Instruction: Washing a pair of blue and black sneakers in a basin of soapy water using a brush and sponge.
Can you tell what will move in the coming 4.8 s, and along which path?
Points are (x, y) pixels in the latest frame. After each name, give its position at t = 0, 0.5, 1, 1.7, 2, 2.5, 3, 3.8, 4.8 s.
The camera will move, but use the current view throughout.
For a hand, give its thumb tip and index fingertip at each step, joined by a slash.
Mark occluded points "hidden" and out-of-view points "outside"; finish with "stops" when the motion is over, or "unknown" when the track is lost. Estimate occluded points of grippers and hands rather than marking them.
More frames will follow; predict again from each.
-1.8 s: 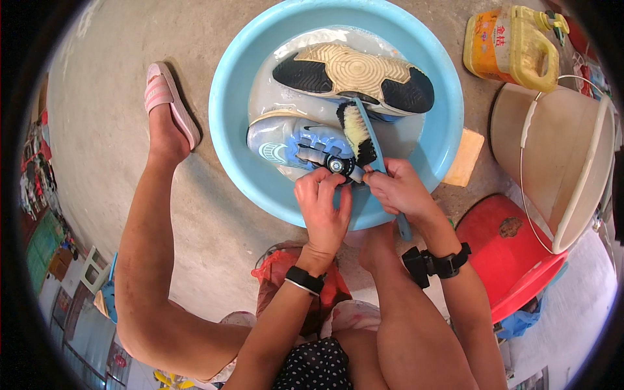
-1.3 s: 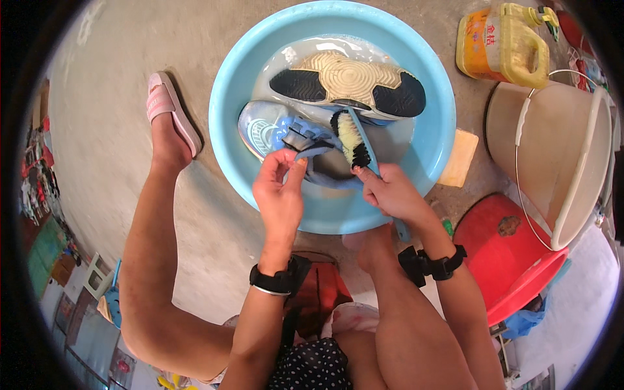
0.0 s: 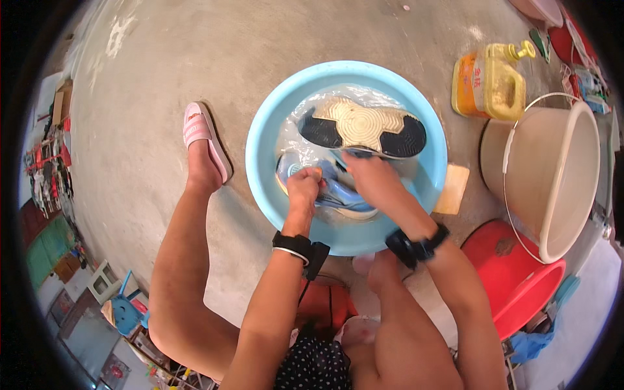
blue sneaker: (326, 185) (334, 187) (338, 181) (341, 186) (340, 190) (343, 189) (346, 186) (350, 183) (345, 185)
blue scrub brush: (341, 160) (339, 158) (342, 157) (349, 177) (353, 187) (352, 175) (338, 162) (344, 167) (347, 172)
left hand: (323, 165)/(324, 169) (322, 161)/(321, 168) (323, 164)/(324, 164) (327, 167)/(326, 166) (324, 170)/(324, 167) (328, 168)/(328, 165) (331, 164)/(333, 162) (337, 159)/(338, 165) (334, 157)/(335, 158)
right hand: (361, 171)/(351, 154) (350, 165)/(344, 149) (343, 166)/(342, 155) (345, 165)/(343, 151) (366, 212)/(352, 184) (370, 198)/(356, 171) (345, 168)/(337, 147) (350, 164)/(347, 151) (360, 180)/(349, 151)

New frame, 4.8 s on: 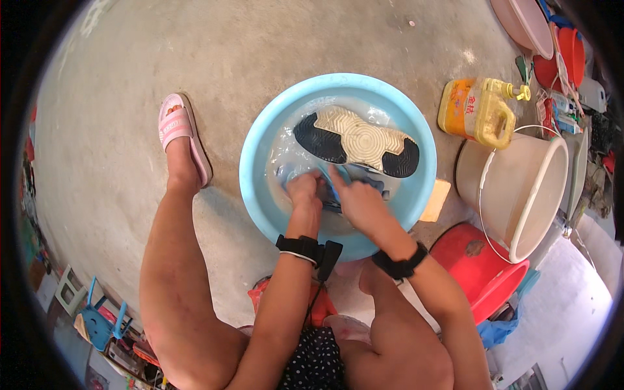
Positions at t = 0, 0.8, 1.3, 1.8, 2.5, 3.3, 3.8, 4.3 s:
blue sneaker: (328, 191) (336, 192) (332, 191) (327, 194) (332, 194) (322, 191) (304, 182) (286, 168)
blue scrub brush: (336, 181) (344, 181) (338, 181) (389, 194) (373, 184) (367, 197) (364, 191) (338, 205)
left hand: (320, 164)/(320, 165) (318, 171)/(320, 170) (321, 164)/(318, 163) (321, 164)/(322, 166) (332, 162)/(330, 164) (308, 202)/(285, 199) (299, 186)/(282, 190) (278, 170)/(265, 172)
right hand: (350, 189)/(340, 161) (354, 206)/(342, 179) (347, 174)/(339, 153) (404, 219)/(393, 197) (384, 197)/(371, 181) (375, 214)/(367, 197) (374, 204)/(365, 194) (354, 213)/(340, 204)

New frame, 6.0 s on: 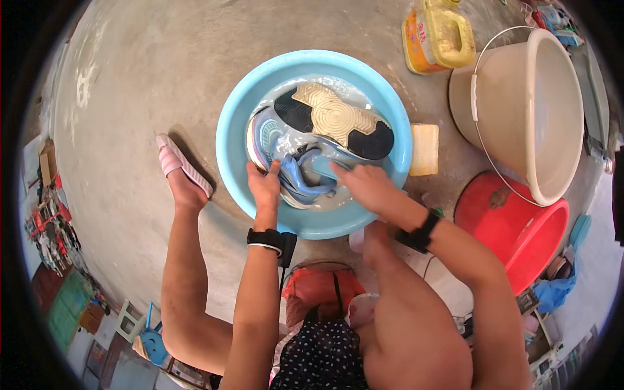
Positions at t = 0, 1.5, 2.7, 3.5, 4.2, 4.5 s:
blue sneaker: (291, 164) (298, 163) (300, 167) (262, 162) (259, 163) (263, 152)
blue scrub brush: (330, 168) (330, 168) (328, 185) (312, 157) (318, 161) (320, 153)
left hand: (275, 158)/(264, 160) (288, 157)/(270, 161) (292, 180)/(268, 179) (272, 173)/(243, 175) (262, 176)/(237, 175) (267, 167)/(242, 167)
right hand: (348, 180)/(335, 160) (340, 175)/(330, 159) (335, 188)/(327, 181) (323, 164)/(318, 153) (327, 178)/(317, 156) (325, 165)/(322, 155)

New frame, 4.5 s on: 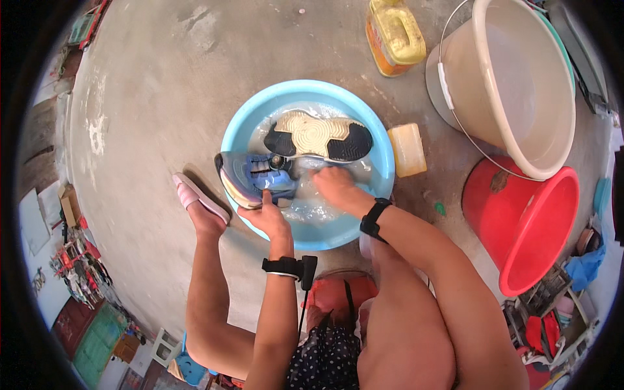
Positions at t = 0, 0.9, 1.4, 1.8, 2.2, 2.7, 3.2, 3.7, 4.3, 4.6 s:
blue sneaker: (258, 177) (259, 185) (259, 182) (260, 182) (287, 185) (271, 195) (275, 211) (285, 198) (290, 189) (289, 188)
blue scrub brush: (311, 170) (305, 184) (304, 182) (306, 184) (326, 185) (317, 192) (319, 198) (317, 168) (332, 171) (318, 162)
left hand: (264, 190)/(243, 193) (266, 194)/(245, 196) (267, 192)/(246, 191) (265, 196)/(255, 194) (288, 202)/(268, 199) (285, 213)/(270, 203) (241, 214)/(242, 212) (277, 241)/(258, 221) (285, 232)/(261, 207) (285, 229)/(261, 206)
right hand: (317, 179)/(314, 171) (312, 191)/(300, 177) (313, 194)/(297, 177) (318, 189)/(309, 178) (333, 194)/(324, 189) (325, 198)/(314, 187) (321, 207)/(320, 203) (319, 180)/(311, 172) (336, 183)/(332, 178) (316, 173)/(311, 167)

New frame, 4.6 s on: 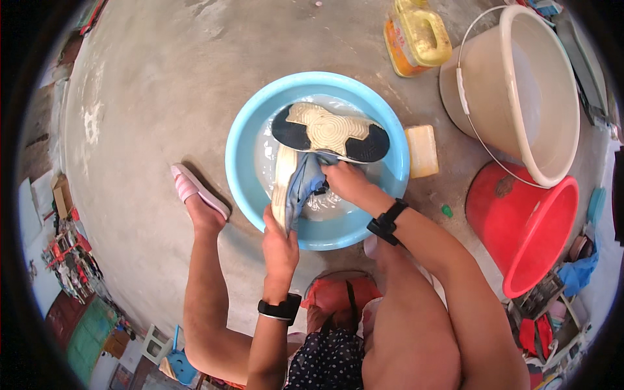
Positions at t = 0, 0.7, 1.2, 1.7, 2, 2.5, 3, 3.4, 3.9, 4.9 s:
blue sneaker: (297, 185) (282, 199) (269, 188) (273, 186) (281, 187) (271, 192) (288, 204) (289, 209) (283, 207) (311, 190)
blue scrub brush: (327, 161) (332, 173) (313, 192) (325, 166) (321, 189) (318, 185) (343, 182) (337, 167) (314, 165) (366, 182)
left hand: (291, 228)/(267, 203) (263, 239)/(252, 210) (232, 192)/(232, 175) (237, 195)/(235, 173) (246, 198)/(243, 174) (242, 198)/(239, 179) (256, 221)/(254, 206) (257, 232)/(258, 222) (253, 228)/(259, 226) (334, 224)/(299, 209)
right hand: (325, 172)/(320, 165) (345, 182)/(323, 165) (317, 191)/(307, 181) (336, 175)/(313, 164) (328, 195)/(318, 183) (331, 193)/(321, 179) (353, 195)/(347, 174) (346, 177)/(335, 163) (319, 176)/(310, 164) (382, 194)/(375, 180)

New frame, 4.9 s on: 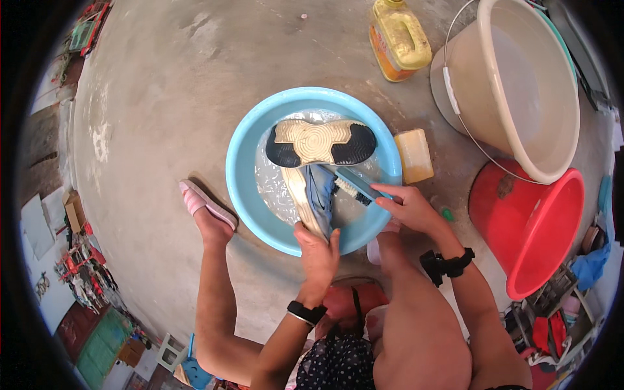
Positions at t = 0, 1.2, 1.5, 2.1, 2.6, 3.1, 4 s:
blue sneaker: (311, 198) (310, 198) (312, 216) (271, 207) (274, 195) (294, 181) (256, 192)
blue scrub brush: (365, 188) (363, 189) (359, 189) (377, 167) stops
left hand: (336, 230)/(301, 217) (322, 214)/(310, 209) (311, 236)/(313, 226) (295, 235)/(288, 220) (248, 224)/(234, 197) (296, 217)/(266, 198) (266, 237)/(215, 217)
right hand: (381, 199)/(374, 185) (376, 202)/(368, 187) (376, 200)/(366, 185) (387, 180)/(378, 168) (386, 182)/(376, 172) (384, 183)/(374, 172) (377, 181)/(379, 191)

